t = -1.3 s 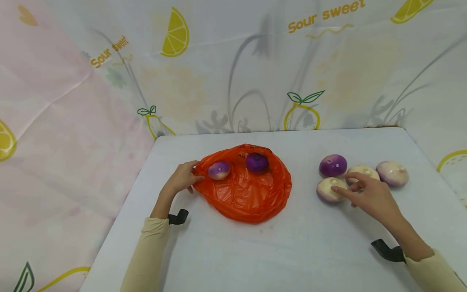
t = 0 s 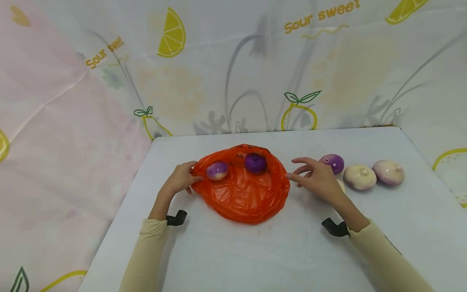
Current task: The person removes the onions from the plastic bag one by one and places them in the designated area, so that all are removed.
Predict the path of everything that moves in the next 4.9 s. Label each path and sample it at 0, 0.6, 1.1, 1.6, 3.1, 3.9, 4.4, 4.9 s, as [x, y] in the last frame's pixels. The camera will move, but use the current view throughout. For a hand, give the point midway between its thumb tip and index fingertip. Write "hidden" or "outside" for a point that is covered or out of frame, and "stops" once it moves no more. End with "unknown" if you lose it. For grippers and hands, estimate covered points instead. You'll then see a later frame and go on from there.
light purple onion: [217, 171] [217, 171] [217, 171] [217, 171] [217, 170] [225, 175] [237, 178] [252, 177]
right hand: [286, 170] [261, 169] [244, 168] [230, 168] [215, 168] [222, 172] [235, 176] [252, 175]

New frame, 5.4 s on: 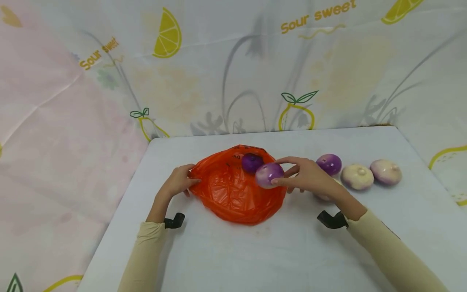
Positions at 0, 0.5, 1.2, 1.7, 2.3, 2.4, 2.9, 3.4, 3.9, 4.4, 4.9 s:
light purple onion: [269, 175] [289, 175] [326, 176] [346, 184] [364, 195] [365, 197] [363, 203] [361, 202] stops
right hand: [271, 174] [292, 175] [331, 176] [352, 183] [371, 193] [371, 195] [369, 200] [368, 199] [368, 198] [370, 197] [372, 190]

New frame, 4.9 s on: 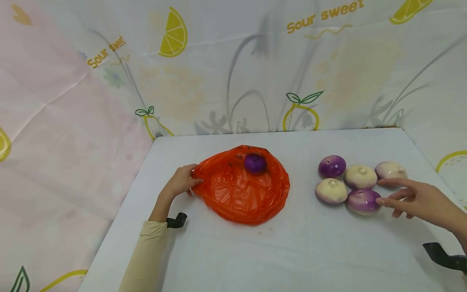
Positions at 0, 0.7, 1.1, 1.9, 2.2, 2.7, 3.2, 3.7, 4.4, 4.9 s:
right hand: [376, 193] [352, 177] [334, 173] [296, 170] [282, 171] [269, 172] [257, 171] [255, 166] [250, 167] [251, 169]

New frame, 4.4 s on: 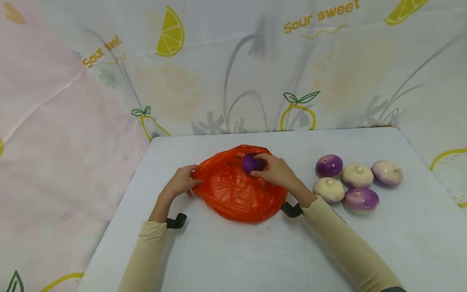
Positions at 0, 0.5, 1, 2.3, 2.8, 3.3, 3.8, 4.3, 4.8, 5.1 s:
dark purple onion: [254, 164] [253, 166] [253, 166] [253, 171] [268, 171] [299, 172] [334, 173] [368, 175] [395, 185] [399, 194]
right hand: [249, 167] [250, 169] [246, 168] [248, 170] [266, 170] [299, 170] [338, 172] [373, 173] [398, 178] [404, 184]

